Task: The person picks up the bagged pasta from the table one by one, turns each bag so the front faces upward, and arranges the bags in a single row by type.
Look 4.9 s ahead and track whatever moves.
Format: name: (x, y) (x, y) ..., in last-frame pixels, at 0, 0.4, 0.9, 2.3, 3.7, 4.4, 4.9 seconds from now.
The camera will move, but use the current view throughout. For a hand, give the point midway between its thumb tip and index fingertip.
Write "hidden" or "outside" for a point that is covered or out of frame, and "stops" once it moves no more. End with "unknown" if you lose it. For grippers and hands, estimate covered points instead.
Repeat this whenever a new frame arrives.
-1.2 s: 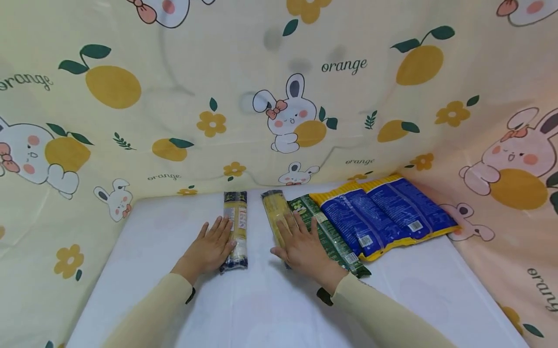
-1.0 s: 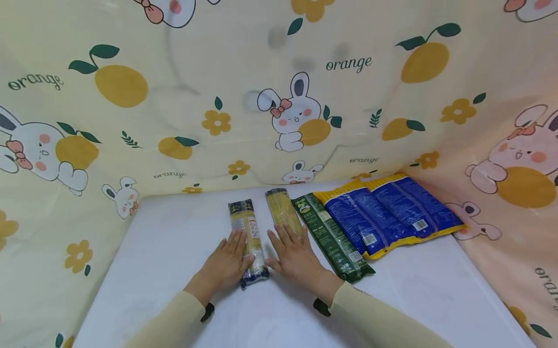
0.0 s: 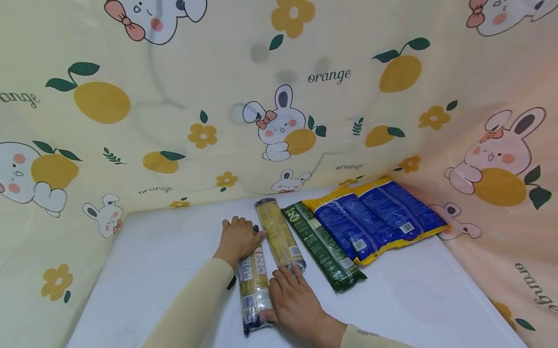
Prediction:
clear spaghetti pack with dark ends: (254, 276) (248, 263) (253, 251) (247, 259) (210, 252) (141, 266) (142, 267)
left hand: (262, 228) (248, 208) (255, 205) (244, 217) (223, 264) (153, 276) (153, 278)
right hand: (272, 296) (273, 287) (273, 283) (264, 292) (282, 244) stops

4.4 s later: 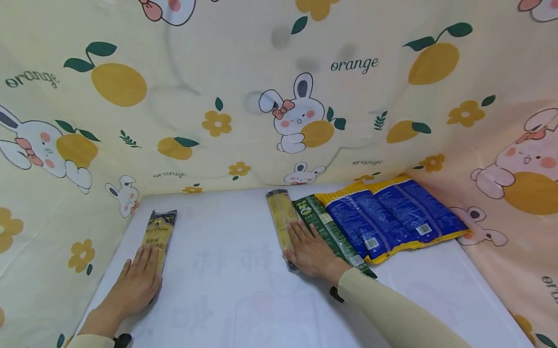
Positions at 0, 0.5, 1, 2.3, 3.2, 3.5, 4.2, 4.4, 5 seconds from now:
La Sicilia spaghetti pack with navy label: (285, 228) (286, 230) (284, 250) (286, 261) (288, 240) (291, 237) (300, 228) (296, 227) (288, 229)
left hand: (164, 260) (165, 262) (217, 236) (291, 215) (290, 190) (297, 187) (296, 180) (289, 178) (286, 179)
right hand: (291, 238) (291, 240) (286, 263) (306, 297) (305, 275) (305, 271) (311, 262) (305, 264) (302, 259)

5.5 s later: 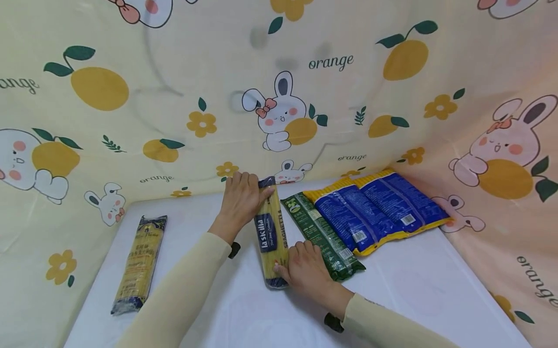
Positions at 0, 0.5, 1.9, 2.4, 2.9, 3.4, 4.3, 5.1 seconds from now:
La Sicilia spaghetti pack with navy label: (271, 233) (267, 239) (235, 248) (185, 256) (178, 259) stops
green Olivoilà spaghetti pack: (322, 235) (322, 235) (322, 235) (314, 234) (308, 236) (295, 247) (281, 260) (282, 262)
left hand: (267, 190) (265, 196) (251, 246) (201, 253) (196, 256) unknown
right hand: (290, 264) (287, 270) (319, 239) (317, 239) (308, 241) (299, 252) (288, 272) (289, 273)

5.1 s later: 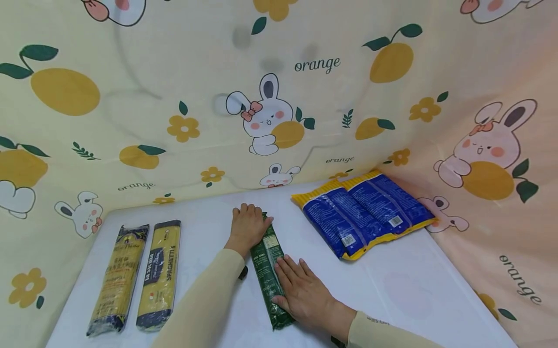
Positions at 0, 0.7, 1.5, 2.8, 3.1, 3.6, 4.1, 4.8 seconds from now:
green Olivoilà spaghetti pack: (271, 270) (268, 241) (282, 240) (271, 243) (264, 250) (258, 256) (255, 261) (236, 255)
left hand: (269, 217) (266, 187) (278, 183) (251, 191) (245, 198) (238, 202) (256, 224) (261, 258)
right hand: (279, 281) (283, 261) (300, 271) (291, 269) (283, 274) (276, 275) (278, 276) (341, 214)

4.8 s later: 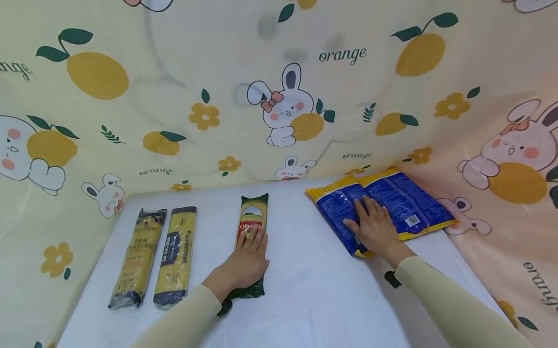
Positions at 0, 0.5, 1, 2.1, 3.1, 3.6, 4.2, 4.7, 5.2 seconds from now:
green Olivoilà spaghetti pack: (250, 245) (213, 248) stops
blue and yellow orecchiette bag: (350, 216) (350, 215) (344, 221) (300, 247) (296, 254) (296, 254) (295, 251) (296, 235) (296, 237)
left hand: (274, 249) (235, 248) (237, 248) (238, 249) (314, 203) (315, 208) (309, 207) (295, 190) (298, 187)
right hand: (356, 211) (351, 211) (338, 214) (301, 257) (304, 269) (307, 271) (313, 270) (337, 257) (334, 261)

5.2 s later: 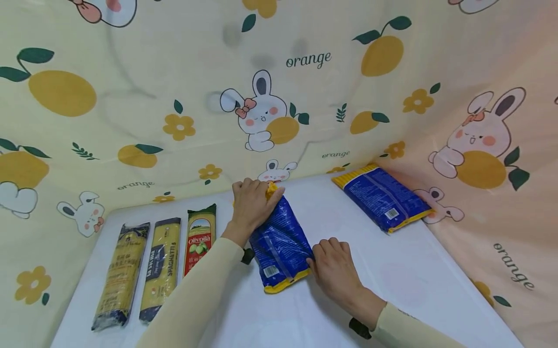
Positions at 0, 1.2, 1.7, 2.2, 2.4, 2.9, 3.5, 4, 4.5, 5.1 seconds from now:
blue and yellow orecchiette bag: (278, 239) (291, 233) (266, 238) (256, 251) (255, 252) (256, 251) (255, 243) (253, 244) (248, 244) hidden
left hand: (279, 189) (276, 187) (243, 199) (219, 219) (222, 220) (236, 220) (253, 213) (275, 231) (270, 233) unknown
right hand: (318, 259) (321, 247) (274, 269) (295, 271) (300, 274) (299, 269) (294, 263) (299, 261) (336, 231) (378, 200)

